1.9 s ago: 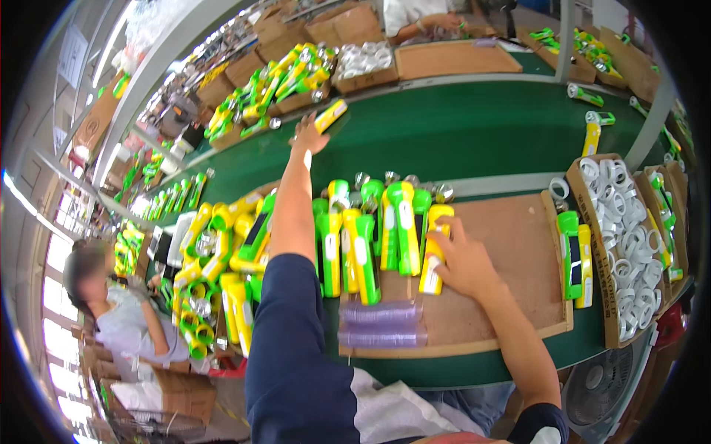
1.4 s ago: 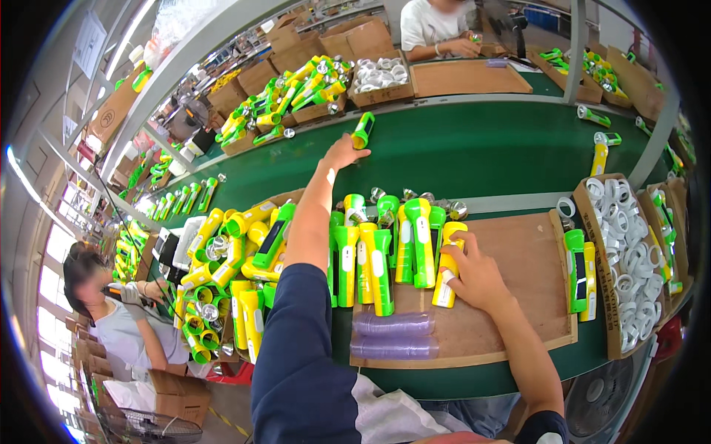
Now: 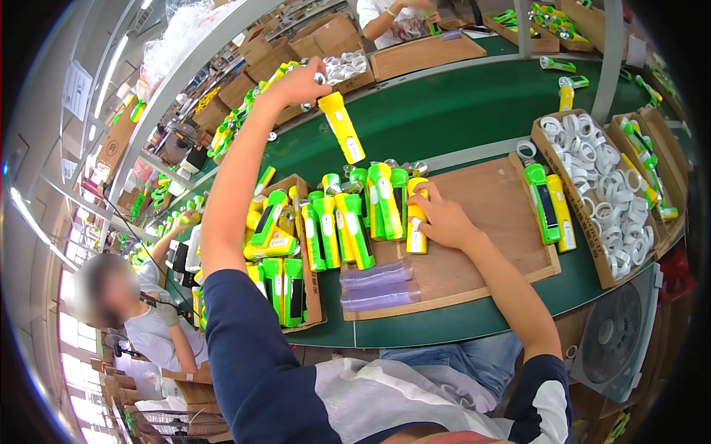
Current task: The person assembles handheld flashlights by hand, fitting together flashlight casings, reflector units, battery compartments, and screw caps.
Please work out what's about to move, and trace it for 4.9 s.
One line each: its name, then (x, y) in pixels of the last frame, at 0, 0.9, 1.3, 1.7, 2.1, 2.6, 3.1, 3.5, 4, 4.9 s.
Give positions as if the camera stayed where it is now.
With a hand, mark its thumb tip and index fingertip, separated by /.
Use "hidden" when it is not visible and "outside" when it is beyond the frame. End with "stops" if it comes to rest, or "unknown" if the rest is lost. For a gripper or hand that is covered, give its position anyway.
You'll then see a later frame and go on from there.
green and yellow flashlight: (342, 128) (432, 201) (451, 261) (464, 265) (391, 203) (359, 253) (477, 266) (493, 270) (496, 271) (491, 253)
left hand: (327, 89)/(325, 77) (424, 192)/(441, 157) (442, 259)/(459, 229) (475, 271)/(469, 243) (415, 201)/(400, 175) (393, 266)/(352, 227) (497, 291)/(485, 239) (515, 287)/(504, 245) (513, 284)/(511, 250) (511, 268)/(502, 233)
right hand: (418, 222)/(417, 205) (427, 223)/(437, 186) (444, 269)/(451, 235) (451, 277)/(474, 251) (426, 285)/(429, 264) (433, 263)/(436, 254) (507, 257)/(505, 242) (503, 265)/(509, 244) (597, 191)/(602, 184) (541, 217)/(534, 207)

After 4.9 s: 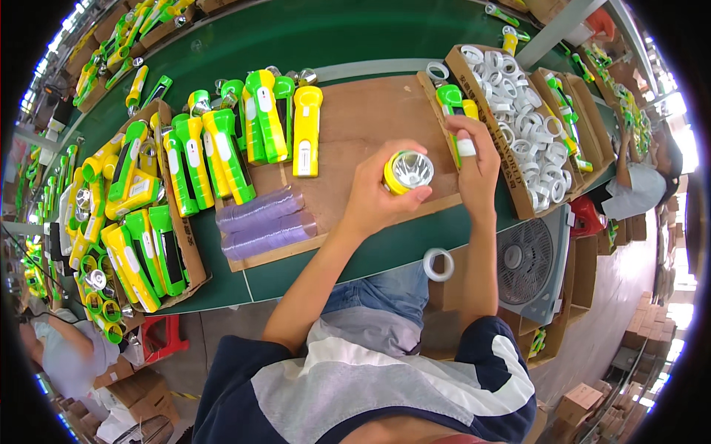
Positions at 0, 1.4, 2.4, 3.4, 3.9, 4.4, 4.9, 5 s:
green and yellow flashlight: (405, 173) (397, 181) (410, 331) (407, 196) (423, 213) (430, 204) (441, 186) (445, 184)
white screw cap ring: hidden (409, 174) hidden (423, 163) (412, 155) (399, 146) (393, 167) (393, 174)
left hand: (432, 191)/(418, 150) (434, 204)/(423, 152) (455, 311)/(482, 262) (407, 213)/(393, 180) (407, 215)/(384, 166) (378, 195)/(384, 185) (389, 204)/(367, 162) (392, 203)/(366, 160)
right hand: (463, 138)/(455, 125) (424, 193)/(397, 165) (521, 309)/(448, 321) (412, 132)/(386, 146) (383, 154)/(362, 173) (426, 119)/(376, 118) (413, 176)/(387, 149) (407, 188)/(389, 151)

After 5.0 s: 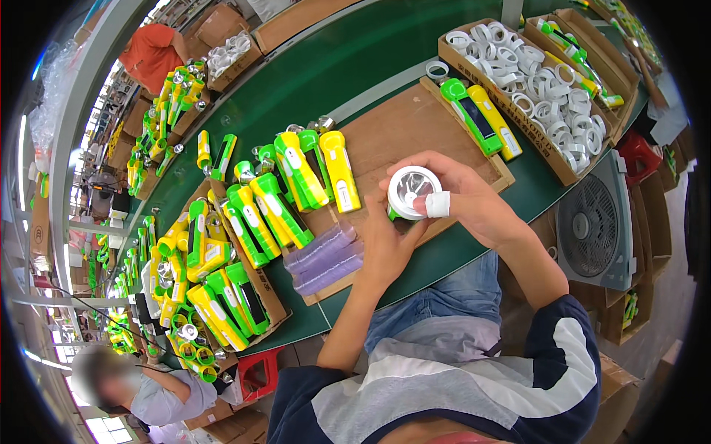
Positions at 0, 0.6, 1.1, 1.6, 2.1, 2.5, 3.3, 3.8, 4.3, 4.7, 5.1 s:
green and yellow flashlight: (408, 201) (422, 201) (445, 247) (431, 231) (357, 125) (422, 30) stops
green and yellow flashlight: (281, 210) (281, 210) (281, 210) (281, 210) (281, 210) (281, 210) (281, 210) (281, 210) (281, 210) (281, 210) (248, 209)
green and yellow flashlight: (254, 221) (254, 221) (254, 221) (254, 221) (254, 221) hidden hidden hidden (223, 236) (243, 221) (251, 220)
white screw cap ring: (414, 192) (424, 191) (443, 210) (443, 198) (346, 84) (304, 60) (304, 60) hidden hidden hidden hidden
left hand: (429, 216)/(394, 184) (443, 214)/(424, 185) (462, 266)/(468, 226) (459, 254)/(453, 241) (382, 135)/(363, 134) (303, 94)/(293, 88) (289, 197)/(263, 202) (248, 197)/(217, 195) (207, 215)/(186, 218) (269, 186)/(238, 186) (256, 196)/(247, 199)
right hand: (420, 204)/(400, 174) (421, 202)/(397, 184) (452, 261)/(415, 221) (445, 221)/(431, 197) (443, 131)/(433, 102) (462, 193)/(459, 174) (457, 201)/(453, 196) (455, 204)/(449, 199) (455, 203)/(447, 198) (409, 217)/(400, 213) (409, 238)/(402, 235)

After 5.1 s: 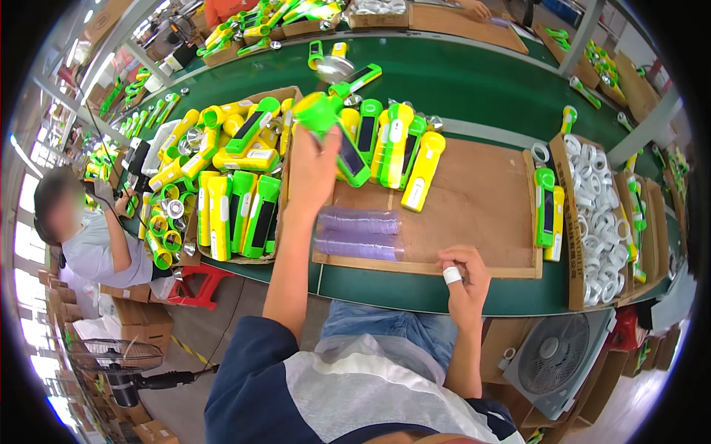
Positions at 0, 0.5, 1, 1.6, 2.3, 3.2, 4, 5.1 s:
green and yellow flashlight: (333, 139) (404, 238) (413, 243) (402, 234) (389, 259) (365, 265) (445, 301) (449, 301)
left hand: (350, 134)/(334, 130) (388, 209)/(427, 213) (426, 233)/(434, 214) (418, 231)/(421, 205) (417, 280)/(408, 234) (387, 288)/(370, 242) (446, 325)/(455, 278) (476, 300)/(486, 270)
right hand: (448, 264)/(446, 258) (468, 228)/(463, 207) (446, 179)/(426, 170) (436, 213)/(430, 199) (406, 295)/(401, 269) (426, 237)/(426, 229) (600, 206)/(607, 206) (480, 294)/(466, 260)

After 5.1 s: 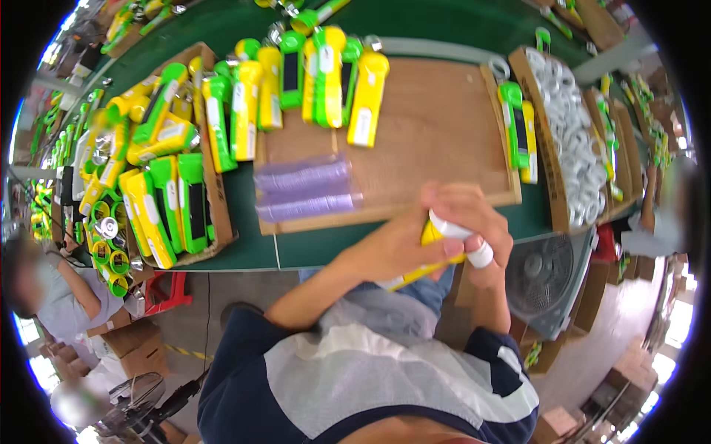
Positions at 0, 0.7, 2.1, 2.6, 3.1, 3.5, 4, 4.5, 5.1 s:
green and yellow flashlight: (429, 251) (473, 262) (485, 211) (480, 229) (478, 290) (480, 235) (482, 233) (473, 246) (477, 97)
white screw cap ring: (450, 223) (508, 232) (462, 199) (455, 224) (474, 287) (452, 224) (466, 188) (495, 204) (478, 78)
left hand: (460, 246)/(463, 207) (470, 309)/(470, 288) (447, 222)/(451, 175) (452, 231)/(459, 185) (437, 277)/(462, 234) (440, 258)/(456, 204) (452, 268)/(459, 248) (476, 257)/(467, 259) (476, 121)/(454, 98)
right hand: (467, 244)/(442, 204) (534, 263)/(518, 234) (497, 210)/(486, 173) (494, 230)/(481, 191) (478, 337)/(474, 298) (504, 247)/(485, 201) (513, 201)/(481, 175) (512, 235)/(497, 198) (552, 179)/(557, 148)

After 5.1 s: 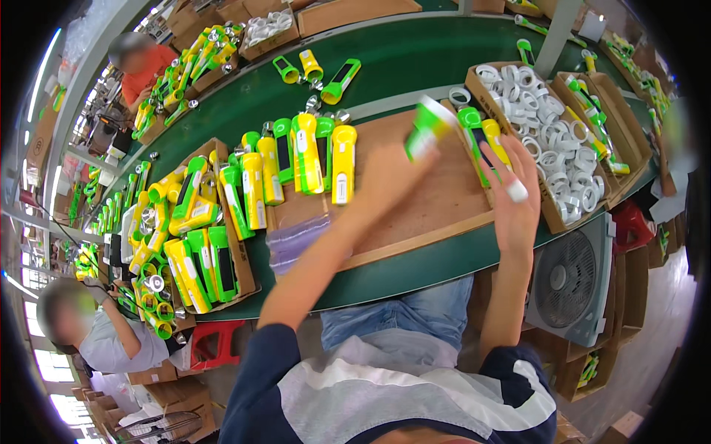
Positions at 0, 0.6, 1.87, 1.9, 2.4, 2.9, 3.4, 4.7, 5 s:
green and yellow flashlight: (425, 133) (430, 65) stops
green and yellow flashlight: (341, 81) (332, 80) (331, 265) (324, 265) (253, 262) (237, 267) (266, 283) (359, 282) (277, 311)
white screw cap ring: (438, 112) (423, 45) hidden hidden hidden hidden hidden hidden hidden
left hand: (434, 154)/(413, 140) (341, 80)/(327, 63) (412, 282)/(402, 232) (413, 284)/(399, 230) (397, 274)/(379, 224) (395, 280)/(377, 235) (347, 309)/(324, 269) (405, 304)/(395, 261) (408, 291)/(400, 254)
right hand: (506, 182)/(510, 150) (549, 294)/(546, 271) (423, 207)/(420, 207) (420, 211)/(418, 211) (386, 292)/(378, 260) (377, 297)/(373, 268) (357, 251)/(353, 234) (525, 121)/(531, 111) (536, 117)/(537, 106)

